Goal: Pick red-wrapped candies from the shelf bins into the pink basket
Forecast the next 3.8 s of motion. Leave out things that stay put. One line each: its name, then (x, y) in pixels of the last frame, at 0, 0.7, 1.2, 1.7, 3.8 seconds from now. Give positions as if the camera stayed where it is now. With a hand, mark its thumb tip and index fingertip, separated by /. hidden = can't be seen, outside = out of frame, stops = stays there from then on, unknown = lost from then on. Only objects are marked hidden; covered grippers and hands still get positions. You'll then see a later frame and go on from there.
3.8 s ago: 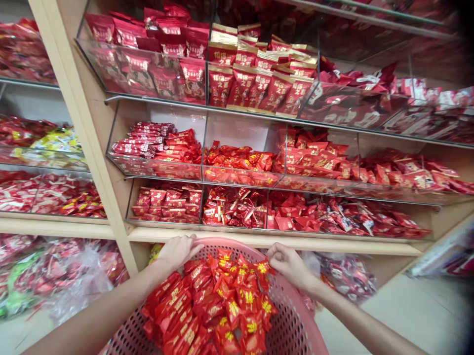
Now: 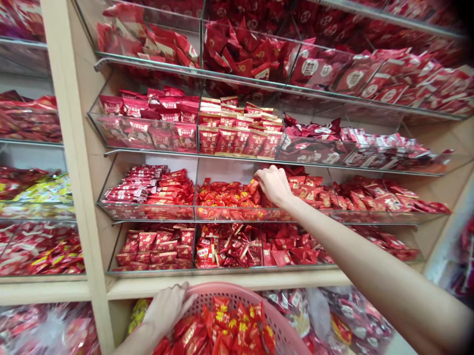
pink perforated plastic basket: (216, 337) outside outside outside hidden
red candy with yellow print: (253, 186) (259, 301) (250, 306) (257, 313) hidden
right hand: (259, 178)/(257, 180) (262, 288)/(255, 289) (251, 292)/(247, 294) (257, 298)/(251, 300) (235, 197)/(242, 189)

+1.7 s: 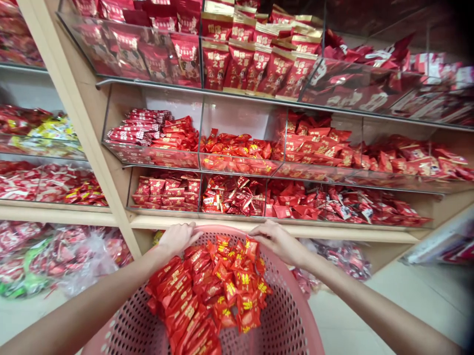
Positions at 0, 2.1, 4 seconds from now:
right hand: (253, 236)/(247, 237) (242, 148)/(250, 141) (251, 149)/(252, 138)

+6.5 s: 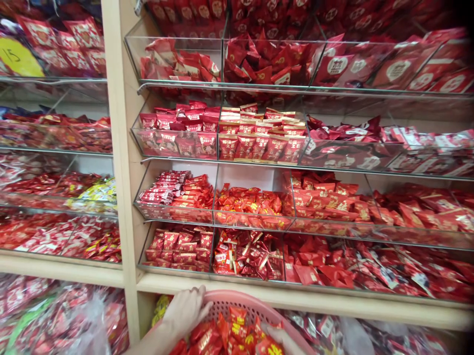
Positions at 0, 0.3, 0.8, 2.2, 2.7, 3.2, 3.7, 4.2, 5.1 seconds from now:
pink perforated plastic basket: (233, 335) (233, 336) (228, 347) outside outside outside outside (226, 349) (225, 347)
red candy with yellow print: hidden hidden (275, 351) (306, 334) (254, 292) (255, 307) (250, 322) hidden hidden

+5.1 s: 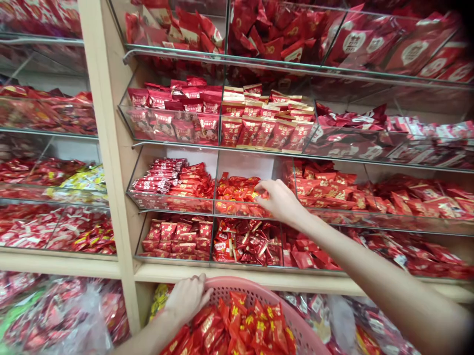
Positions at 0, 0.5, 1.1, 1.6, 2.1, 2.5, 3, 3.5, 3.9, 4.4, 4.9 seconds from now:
pink perforated plastic basket: (231, 331) (230, 319) (231, 354) outside outside outside stops
red candy with yellow print: (258, 196) (253, 194) (270, 255) (272, 298) (270, 302) (263, 304) (260, 316) (265, 318) (267, 318) (266, 312) (266, 320)
left hand: (209, 287)/(203, 279) (206, 288)/(203, 276) (208, 287)/(202, 277) (212, 290)/(205, 282) (213, 286)/(200, 281) (222, 290)/(218, 288) (253, 322)/(238, 340) (261, 325)/(254, 350) (263, 324)/(260, 349) (258, 313)/(255, 336) (255, 316)/(256, 340)
right hand: (257, 197)/(255, 191) (251, 199)/(251, 192) (272, 266)/(267, 250) (277, 303)/(271, 289) (267, 311)/(264, 291) (261, 316)/(259, 298) (269, 309)/(262, 306) (274, 301)/(273, 307) (275, 299)/(274, 305) (283, 291)/(271, 298) (286, 319)/(272, 313)

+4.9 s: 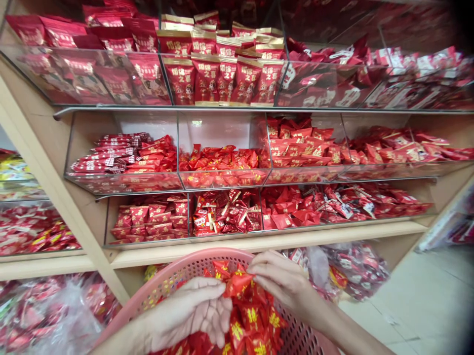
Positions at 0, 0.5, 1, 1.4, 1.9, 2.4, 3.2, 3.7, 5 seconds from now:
red candy with yellow print: (238, 284) (241, 283) (244, 290) (239, 274) (233, 263) (248, 260) (262, 261) (263, 264) (265, 292)
red candy with yellow print: hidden hidden hidden hidden hidden (220, 268) (228, 261) (234, 268) hidden
left hand: (226, 283)/(228, 304) (233, 286)/(234, 289) (234, 292)/(229, 307) (239, 284)/(243, 273) (236, 264)/(241, 263) (226, 270)/(225, 263) (230, 270)/(231, 250) (235, 275)/(239, 264) (256, 273)/(259, 288)
right hand: (257, 280)/(243, 277) (253, 279)/(251, 288) (256, 281)/(259, 291) (245, 270)/(248, 280) (240, 259)/(235, 254) (253, 256)/(249, 256) (268, 258)/(265, 259) (269, 261)/(266, 263) (276, 280)/(275, 288)

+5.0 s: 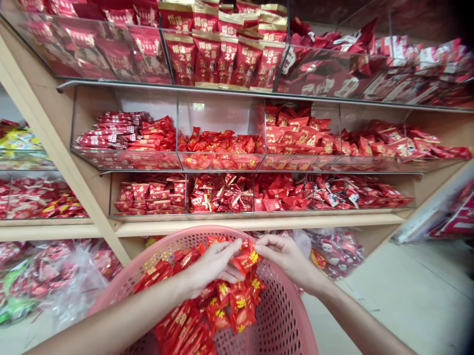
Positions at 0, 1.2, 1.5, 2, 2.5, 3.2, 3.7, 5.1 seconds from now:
pink perforated plastic basket: (201, 311) (201, 311) (201, 311) (205, 258) (209, 255) (207, 255) (206, 258) (202, 308)
left hand: (241, 242)/(243, 255) (269, 261)/(265, 269) (261, 268)/(252, 270) (172, 237)/(165, 242) (177, 237)/(172, 240) (176, 238)/(172, 242) (177, 237)/(173, 240) (181, 235)/(171, 242)

